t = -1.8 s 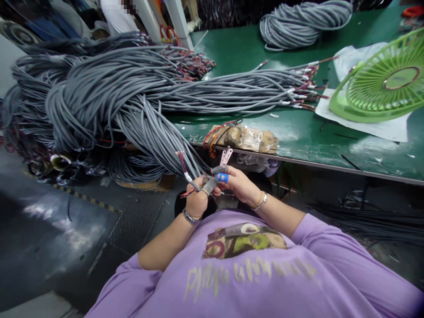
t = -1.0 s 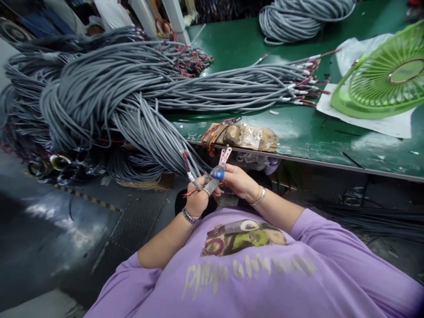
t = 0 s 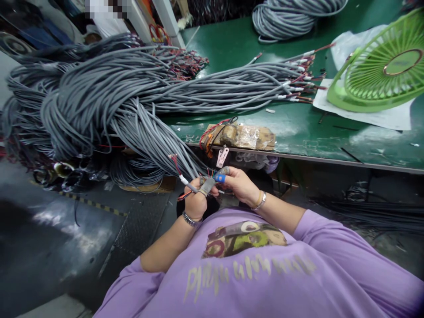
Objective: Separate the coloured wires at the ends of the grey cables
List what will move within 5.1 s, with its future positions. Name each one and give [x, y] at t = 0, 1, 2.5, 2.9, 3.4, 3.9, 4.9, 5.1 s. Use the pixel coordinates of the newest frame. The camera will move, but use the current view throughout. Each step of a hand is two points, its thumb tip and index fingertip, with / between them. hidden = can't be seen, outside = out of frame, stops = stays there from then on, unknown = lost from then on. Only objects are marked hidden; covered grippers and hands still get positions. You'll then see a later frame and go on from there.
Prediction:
grey cable with coloured wire ends: [193, 188] [198, 176] [195, 186] stops
left hand: [212, 179]/[214, 186] [221, 176]/[218, 184] [215, 177]/[217, 184] [215, 174]/[217, 181] [217, 175]/[218, 181] [214, 175]/[215, 181] [212, 174]/[214, 179] [214, 172]/[215, 177]
right hand: [216, 177]/[221, 179] [227, 144]/[217, 156] stops

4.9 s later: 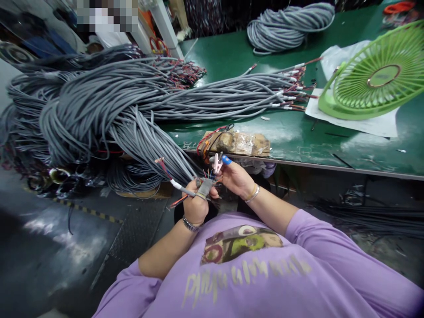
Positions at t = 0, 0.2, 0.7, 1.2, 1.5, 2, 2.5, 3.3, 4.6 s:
grey cable with coloured wire ends: [190, 193] [191, 189] [192, 189] [188, 193] [189, 190] [189, 191] [190, 200] [191, 197] [199, 196]
left hand: [209, 180]/[210, 186] [211, 179]/[212, 183] [210, 179]/[212, 183] [207, 180]/[209, 184] [208, 177]/[209, 182] [208, 180]/[209, 184] [208, 187]/[209, 193] [211, 189]/[211, 196] [218, 191]/[218, 200]
right hand: [223, 153]/[215, 163] [225, 151]/[214, 164] [225, 149]/[214, 161] [225, 152]/[214, 163] [225, 151]/[214, 164] [228, 149]/[215, 161] [224, 177]/[219, 178] [228, 167]/[229, 168] [212, 185]/[214, 185]

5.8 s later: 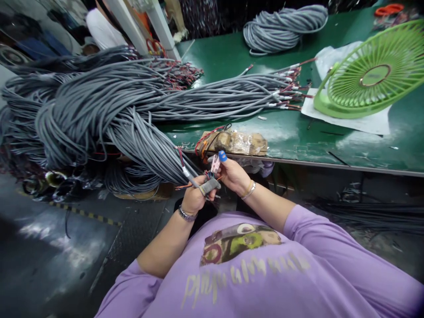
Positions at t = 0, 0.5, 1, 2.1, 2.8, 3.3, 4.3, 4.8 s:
grey cable with coloured wire ends: [195, 184] [190, 192] [196, 192] [189, 197] [197, 202] [201, 205] [189, 203] [181, 203]
left hand: [216, 181]/[217, 187] [211, 183]/[214, 187] [213, 180]/[214, 188] [207, 186]/[210, 190] [212, 201]/[209, 210] [208, 205]/[206, 213] [210, 194]/[211, 193] unknown
right hand: [221, 150]/[213, 162] [221, 153]/[212, 165] [223, 154]/[217, 168] [229, 157]/[221, 170] [208, 202]/[208, 193] [208, 199]/[208, 197] [271, 205]/[271, 206] [288, 209]/[292, 213]

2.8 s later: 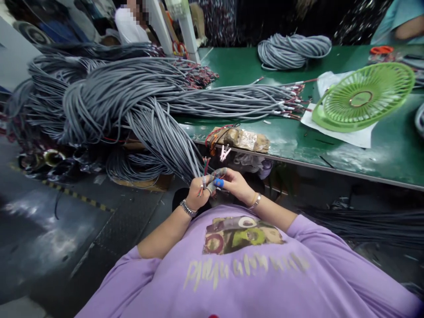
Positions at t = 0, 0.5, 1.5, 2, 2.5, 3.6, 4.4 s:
grey cable with coloured wire ends: [205, 183] [207, 186] [198, 183] [193, 179] [187, 175] [214, 183] [213, 183]
left hand: [217, 184]/[214, 192] [213, 188]/[210, 195] [216, 178]/[217, 178] unknown
right hand: [215, 182]/[214, 177] [215, 180]/[214, 180] [266, 199]/[266, 200] [281, 207]/[284, 211] [279, 209]/[279, 211] [216, 190]/[217, 182] [210, 186]/[214, 183]

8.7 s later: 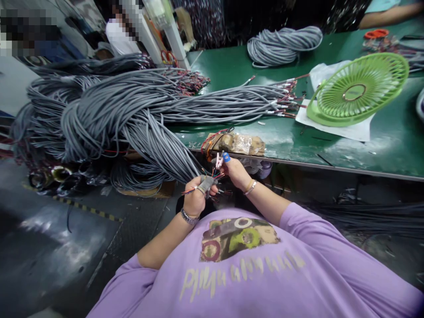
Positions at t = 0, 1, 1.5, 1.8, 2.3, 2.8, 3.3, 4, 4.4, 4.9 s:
right hand: [223, 153]/[217, 166] [230, 146]/[216, 159] [232, 149]/[218, 160] [224, 153]/[219, 161] [223, 149]/[217, 159] [228, 147]/[217, 158] [225, 149]/[217, 159] stops

